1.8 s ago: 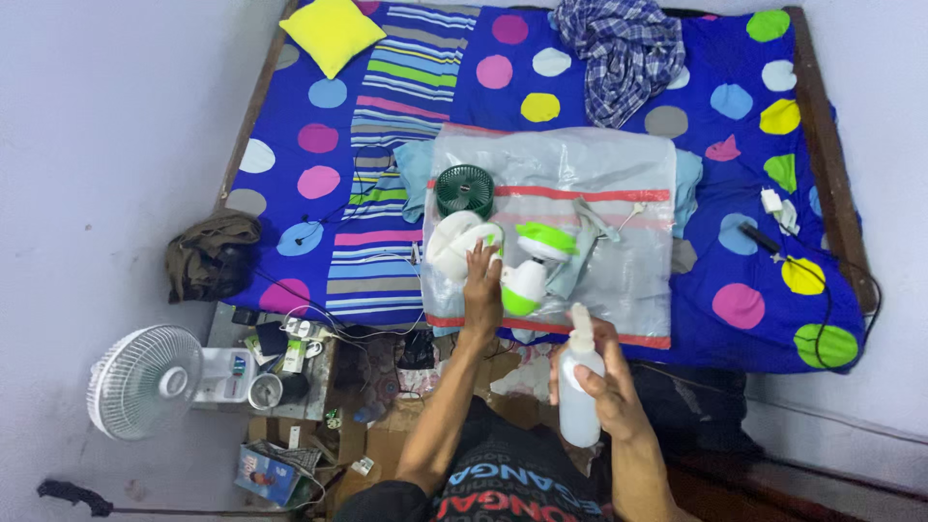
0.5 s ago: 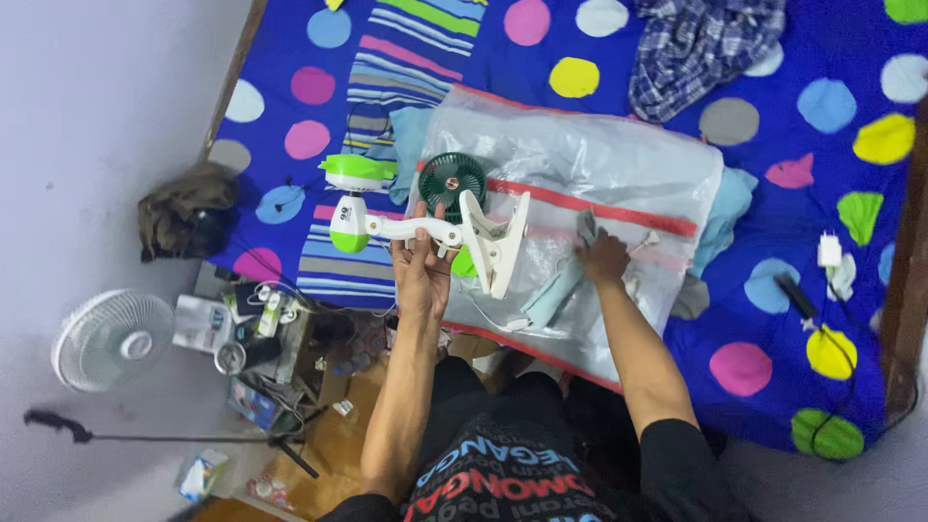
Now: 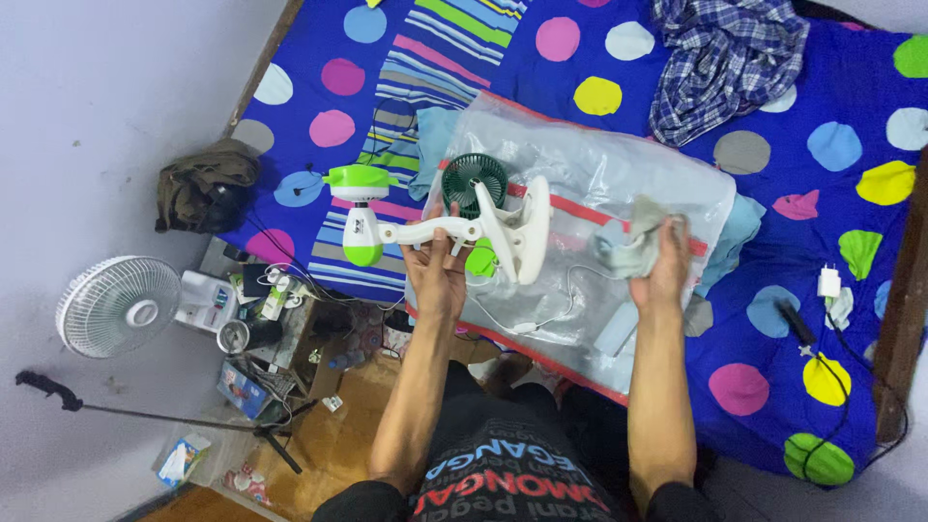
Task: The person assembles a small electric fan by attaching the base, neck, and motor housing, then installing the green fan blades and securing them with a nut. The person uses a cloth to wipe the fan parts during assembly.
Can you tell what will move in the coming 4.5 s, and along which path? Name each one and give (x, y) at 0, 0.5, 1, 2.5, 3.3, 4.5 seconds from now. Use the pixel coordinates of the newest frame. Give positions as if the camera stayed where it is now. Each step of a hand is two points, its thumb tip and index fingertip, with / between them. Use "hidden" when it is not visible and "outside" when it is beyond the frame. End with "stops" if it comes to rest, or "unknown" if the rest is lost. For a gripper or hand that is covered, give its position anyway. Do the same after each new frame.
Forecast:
white and green clip fan body: (441, 229) (423, 253) (545, 287) (445, 269) (430, 264) (423, 278)
pale blue-grey wiping cloth: (632, 242) (424, 325) (393, 317) (476, 354) (414, 323) (427, 370)
left hand: (439, 232)/(422, 218) (472, 298)/(467, 263) (430, 301)/(408, 269) (441, 270)/(470, 267) (404, 249)/(439, 239) (435, 291)/(451, 281)
right hand: (668, 223)/(664, 211) (443, 287)/(452, 250) (586, 290)/(555, 274) (467, 348)/(478, 320) (401, 339)/(424, 306) (446, 327)/(463, 302)

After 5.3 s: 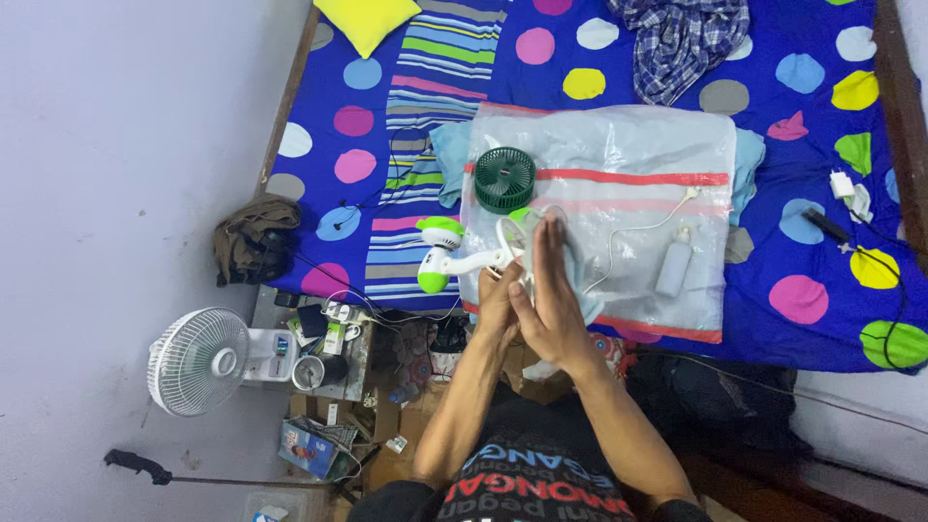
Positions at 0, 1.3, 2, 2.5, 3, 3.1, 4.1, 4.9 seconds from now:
white and green clip fan body: (483, 260) (481, 264) (509, 257) (516, 269) (513, 256) (504, 255) (486, 262) (493, 261)
pale blue-grey wiping cloth: (566, 268) (561, 266) (571, 280) (575, 278) (554, 296) (553, 291) (586, 292) (560, 251)
left hand: (517, 264)/(525, 255) (546, 271)/(512, 249) (494, 256)/(512, 248) (515, 263)/(535, 259) (505, 248)/(523, 244) (508, 248)/(524, 244) (493, 251)/(503, 244) (520, 254)/(527, 246)
right hand: (518, 282)/(541, 229) (575, 256)/(585, 210) (576, 268)/(578, 238) (579, 226)/(567, 207) (579, 262)/(574, 243) (564, 283)/(566, 256) (610, 270)/(599, 270) (561, 262)/(568, 226)

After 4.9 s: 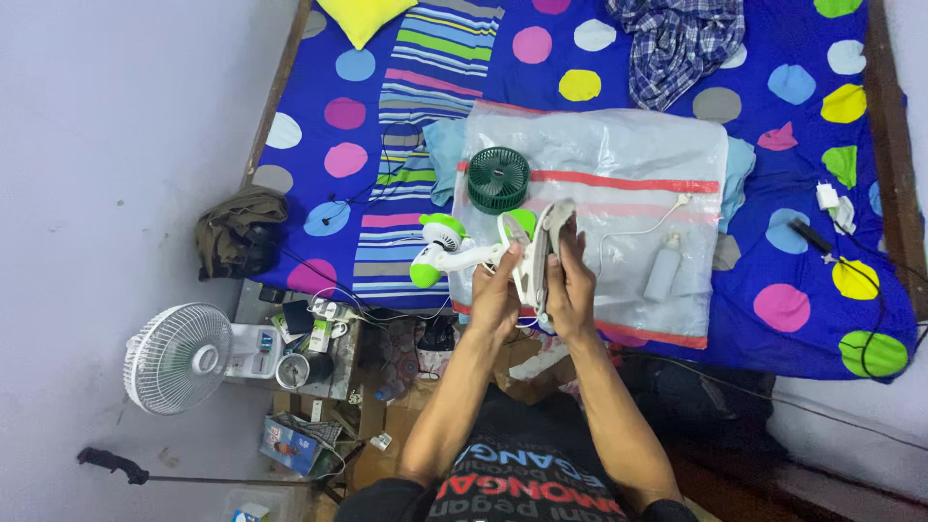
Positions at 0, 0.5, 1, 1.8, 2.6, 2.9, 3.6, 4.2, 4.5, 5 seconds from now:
white and green clip fan body: (486, 255) (489, 252) (489, 252) (493, 250) (509, 238) (511, 239) (512, 235) (486, 251) (504, 228) (504, 231)
pale blue-grey wiping cloth: (554, 246) (543, 235) (552, 239) (551, 251) (577, 260) (564, 260) (554, 276) (531, 243) (537, 258) (600, 289)
left hand: (513, 248)/(520, 240) (510, 240)/(523, 237) (514, 249)/(524, 243) (515, 248)/(525, 242) (496, 237)/(513, 226) (498, 237)/(518, 225) (496, 236)/(514, 226) (500, 241)/(522, 230) (487, 240)/(507, 223) (464, 232)/(486, 223)
right hand: (554, 257)/(563, 221) (533, 281)/(532, 250) (542, 282)/(548, 240) (560, 258)/(565, 247) (533, 296)/(552, 275) (530, 291)/(548, 264) (527, 299)/(520, 288) (522, 275)/(532, 225) (502, 292)/(490, 275) (653, 266)/(638, 258)

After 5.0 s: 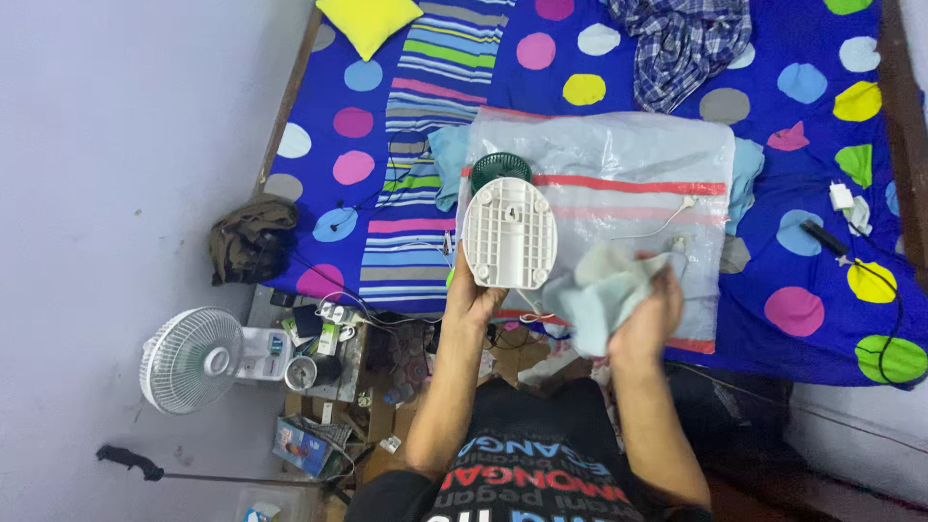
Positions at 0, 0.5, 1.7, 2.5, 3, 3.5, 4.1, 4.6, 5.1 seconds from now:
white and green clip fan body: (506, 236) (503, 250) (470, 256) (460, 264) (473, 262) (470, 257) (477, 272) (490, 276) (502, 271)
pale blue-grey wiping cloth: (602, 294) (556, 248) (559, 274) (599, 292) (563, 249) (565, 306) (563, 325) (605, 324) (591, 315)
left hand: (467, 238)/(488, 229) (486, 248)/(506, 237) (518, 262)/(499, 241) (499, 260)/(490, 241) (520, 271)/(509, 252) (487, 262)/(488, 243) (516, 282)/(504, 263) (515, 288)/(509, 269) (526, 287)/(523, 266)
right hand: (654, 271)/(640, 263) (540, 265)/(549, 219) (560, 276)/(563, 257) (605, 302)/(607, 281) (541, 280)/(562, 238) (567, 316)/(560, 303) (563, 282)/(548, 262) (576, 305)/(559, 287) (581, 285)/(572, 278)

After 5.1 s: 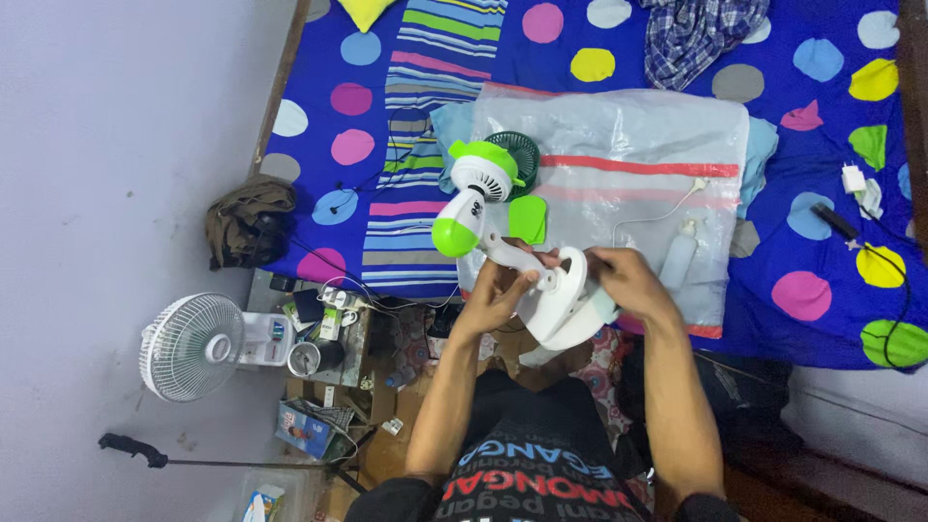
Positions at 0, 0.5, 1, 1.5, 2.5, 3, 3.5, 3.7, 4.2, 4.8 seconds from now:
white and green clip fan body: (510, 257) (494, 239) (510, 252) (503, 246) (487, 248) (498, 249) (472, 232) (477, 244) (495, 258) (491, 249)
pale blue-grey wiping cloth: (599, 300) (591, 289) (551, 261) (541, 255) (575, 277) (580, 293) (578, 261) (567, 259) (568, 239) (606, 273)
left hand: (535, 273)/(532, 252) (517, 247)/(510, 234) (532, 265)/(528, 245) (526, 256)/(518, 239) (503, 254)/(502, 245) (512, 256)/(513, 245) (482, 231)/(478, 224) (484, 237)/(486, 235) (490, 244)/(502, 244) (486, 245)/(487, 240)
right hand: (590, 270)/(580, 262) (553, 330)/(552, 307) (559, 283)/(543, 252) (543, 288)/(542, 265) (583, 255)/(558, 266) (578, 287)/(553, 282) (597, 298)/(590, 283) (551, 332)/(544, 296) (581, 257)/(574, 240) (588, 303)/(602, 268)

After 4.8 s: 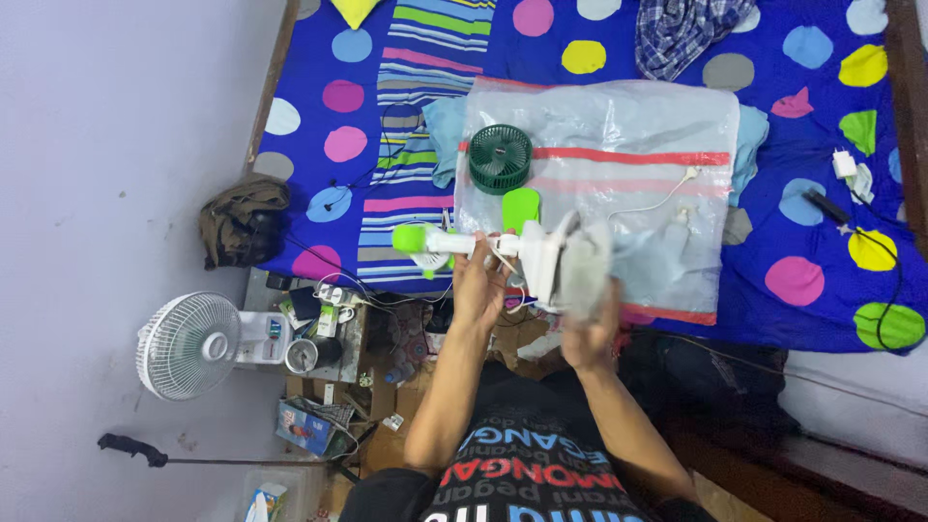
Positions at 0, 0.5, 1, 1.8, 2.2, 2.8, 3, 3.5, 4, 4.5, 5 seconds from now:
white and green clip fan body: (484, 244) (462, 247) (470, 254) (484, 233) (478, 234) (499, 238) (491, 236) (485, 229) (491, 233) (460, 235) (469, 251)
pale blue-grey wiping cloth: (597, 268) (566, 254) (550, 253) (546, 216) (568, 271) (572, 314) (554, 301) (544, 309) (586, 282) (541, 279) (559, 257)
left hand: (479, 240)/(480, 234) (485, 247)/(471, 233) (505, 259)/(498, 246) (508, 253)/(501, 230) (499, 249)/(489, 218) (512, 253)/(518, 227) (502, 247)/(503, 221) (501, 246)/(499, 217) (524, 255)/(504, 219) (489, 245)/(477, 221) (509, 261)/(484, 241)
right hand: (579, 300)/(594, 264) (553, 282)/(568, 268) (533, 304)/(550, 253) (544, 314)/(546, 284) (546, 310)/(537, 286) (536, 328)/(518, 293) (534, 305)/(527, 286) (538, 325)/(530, 295) (517, 318)/(524, 295) (553, 301)/(550, 277) (507, 328)/(518, 308)

